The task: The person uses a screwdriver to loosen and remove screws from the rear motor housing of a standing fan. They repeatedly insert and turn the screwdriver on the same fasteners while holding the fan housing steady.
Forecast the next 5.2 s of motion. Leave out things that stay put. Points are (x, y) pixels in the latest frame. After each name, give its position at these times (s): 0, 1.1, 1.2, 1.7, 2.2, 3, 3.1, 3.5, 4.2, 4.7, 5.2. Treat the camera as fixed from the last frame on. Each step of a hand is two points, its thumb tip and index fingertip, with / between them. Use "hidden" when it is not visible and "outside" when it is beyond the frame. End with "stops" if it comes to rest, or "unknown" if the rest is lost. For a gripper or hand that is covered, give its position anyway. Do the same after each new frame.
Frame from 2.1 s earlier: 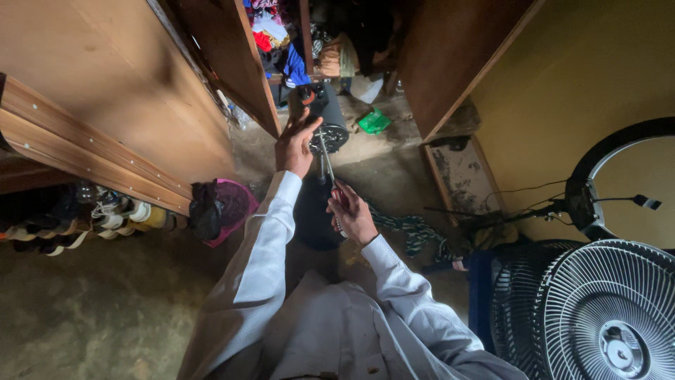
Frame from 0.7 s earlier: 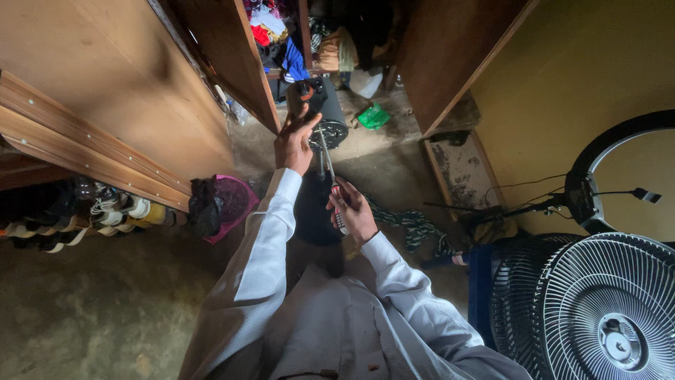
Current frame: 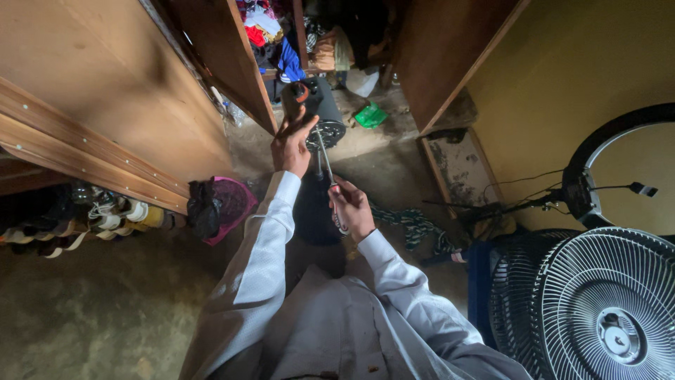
left hand: (300, 141)/(315, 115) (290, 143)/(305, 116) (293, 140)/(299, 114) (334, 178)/(330, 184) (330, 173)/(337, 178) (331, 181)/(331, 172) (329, 182)/(330, 173) (329, 181)/(328, 170) (330, 184)/(328, 173) stops
right hand: (331, 190)/(330, 176) (337, 194)/(337, 189) (345, 194)/(335, 188) (325, 197)/(336, 175) (347, 195)/(338, 195) (353, 194)/(331, 198) (349, 196)/(331, 197) (350, 196)/(330, 200) (347, 198)/(338, 194) (348, 198)/(330, 198) (345, 194)/(329, 197)

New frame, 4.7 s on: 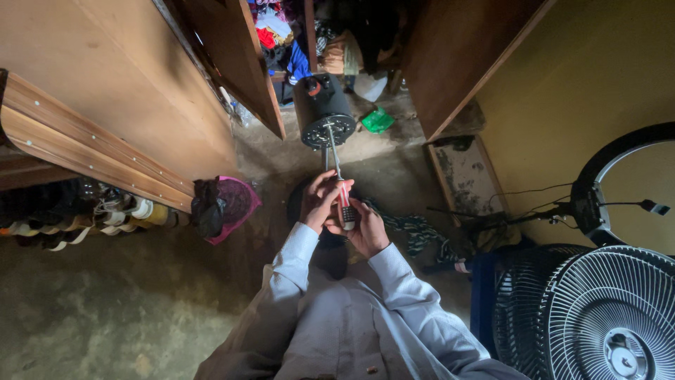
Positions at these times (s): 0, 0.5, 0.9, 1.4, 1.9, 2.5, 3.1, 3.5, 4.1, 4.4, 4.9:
red-handled screwdriver: (342, 188) (341, 187) (342, 188) (345, 190) (363, 204) (357, 204) stops
left hand: (339, 185)/(337, 172) (336, 189)/(334, 174) (342, 189)/(339, 176) (339, 187)/(338, 175) (337, 176)/(335, 172) (328, 167)/(329, 169) (331, 167)/(332, 176) (332, 166)/(333, 174) (335, 165)/(333, 176) stops
right hand: (357, 201)/(339, 201) (354, 197)/(338, 199) (350, 200)/(344, 200) (353, 201)/(348, 200) (364, 211)/(363, 214) (362, 209)/(357, 212) stops

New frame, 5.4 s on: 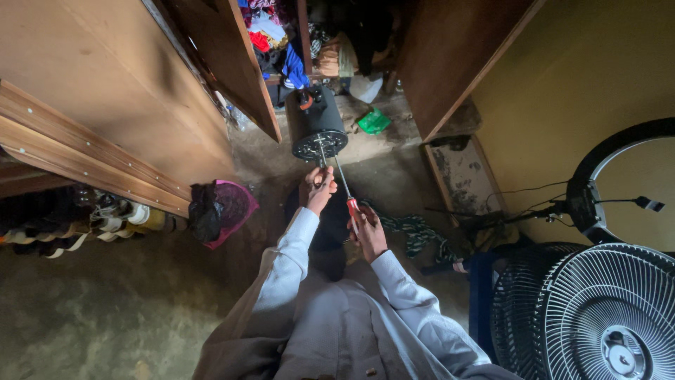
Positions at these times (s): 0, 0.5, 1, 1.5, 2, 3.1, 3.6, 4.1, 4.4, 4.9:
red-handled screwdriver: (351, 204) (354, 202) (349, 201) (343, 202) (341, 202) (341, 208) (342, 216) (342, 215) (344, 218) (354, 236)
left hand: (331, 169)/(330, 179) (331, 170)/(330, 176) (325, 165)/(326, 170) (338, 197)/(330, 198) (341, 186)/(343, 190) (340, 194)/(339, 193) (342, 194)/(344, 196) (340, 202)/(344, 201) (343, 205)/(344, 199) (327, 194)/(338, 196)
right hand: (357, 208)/(351, 211) (358, 206)/(354, 206) (356, 203)/(348, 206) (354, 207)/(359, 198) (358, 209)/(351, 209) (358, 216)/(343, 222) (351, 222)/(341, 222) (343, 227)/(344, 218) (343, 231)/(346, 223) (355, 249)/(357, 238)

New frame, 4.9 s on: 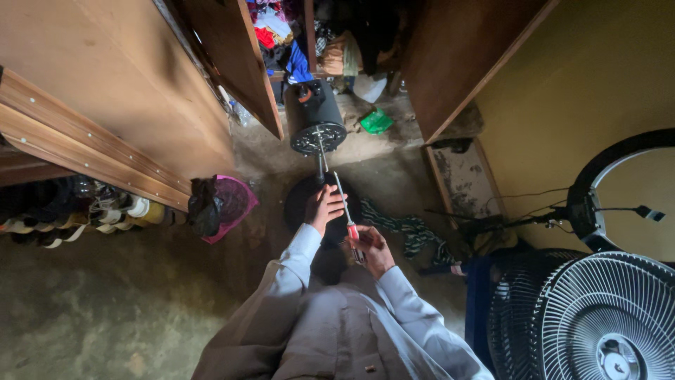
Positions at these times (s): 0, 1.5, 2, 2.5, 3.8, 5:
red-handled screwdriver: (351, 227) (367, 245) (447, 282) (468, 302) (449, 293) (323, 198)
small metal screw: hidden (391, 205) (490, 262) hidden hidden hidden
left hand: (327, 185)/(337, 188) (377, 211)/(378, 199) (477, 252)/(483, 241) (500, 276)/(506, 266) (478, 262)/(482, 252) (298, 171)/(298, 163)
right hand: (352, 240)/(354, 229) (396, 210)/(393, 207) (494, 267)/(497, 264) outside outside (322, 203)/(319, 195)

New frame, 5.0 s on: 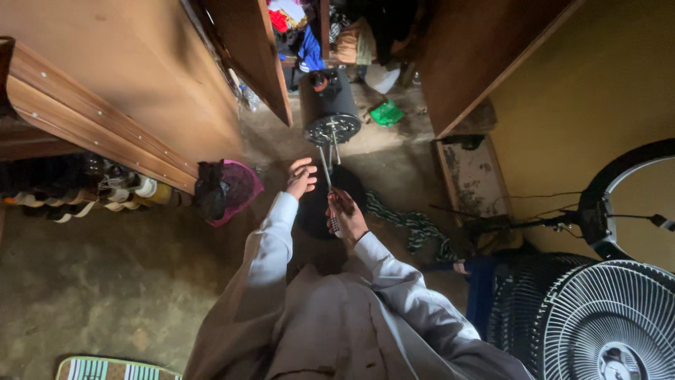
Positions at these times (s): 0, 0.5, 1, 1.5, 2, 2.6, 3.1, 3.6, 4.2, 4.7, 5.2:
red-handled screwdriver: (331, 194) (333, 188) (330, 189) (330, 188) (330, 189) (333, 186) (328, 182) (323, 185) (328, 186) (328, 184) (323, 182)
left hand: (308, 166)/(309, 158) (316, 142)/(317, 140) (321, 142)/(318, 139) (319, 140)/(318, 136) (319, 142)/(319, 136) (328, 152)/(315, 134) (332, 160)/(313, 158) (323, 171)/(326, 170) (333, 170)/(329, 173) (327, 169)/(331, 171) (327, 171)/(328, 171)
right hand: (330, 198)/(328, 191) (331, 191)/(331, 184) (326, 195)/(329, 182) (330, 190)/(330, 182) (325, 189)/(334, 184) (347, 192)/(331, 198) (317, 203)/(334, 192) (327, 203)/(323, 202) (323, 205)/(333, 199) (319, 202)/(331, 194) (328, 202)/(323, 197)

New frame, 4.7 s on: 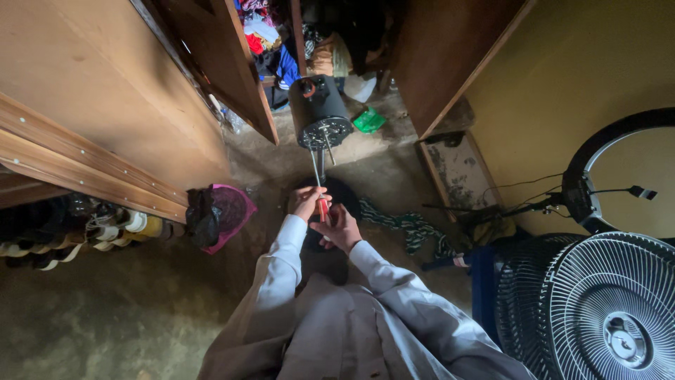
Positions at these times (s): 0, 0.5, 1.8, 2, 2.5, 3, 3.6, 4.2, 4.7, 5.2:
red-handled screwdriver: (322, 204) (317, 202) (320, 199) (321, 203) (319, 202) (321, 203) (338, 213) (342, 207) (354, 202) (371, 211)
left hand: (320, 188)/(324, 190) (319, 190)/(321, 190) (318, 185)/(319, 187) (320, 184)/(318, 186) (318, 186)/(320, 185) (317, 187)/(318, 182) (307, 163)/(309, 161) (301, 154)/(303, 156) (327, 178)/(330, 181) (372, 197)/(378, 199)
right hand: (314, 224)/(325, 214) (323, 223)/(317, 217) (324, 217)/(323, 212) (331, 212)/(322, 211) (328, 211)/(318, 212) (323, 217)/(322, 212) (324, 222)/(330, 220) (330, 213)/(334, 214) (342, 204)/(347, 207) (384, 228)/(386, 217)

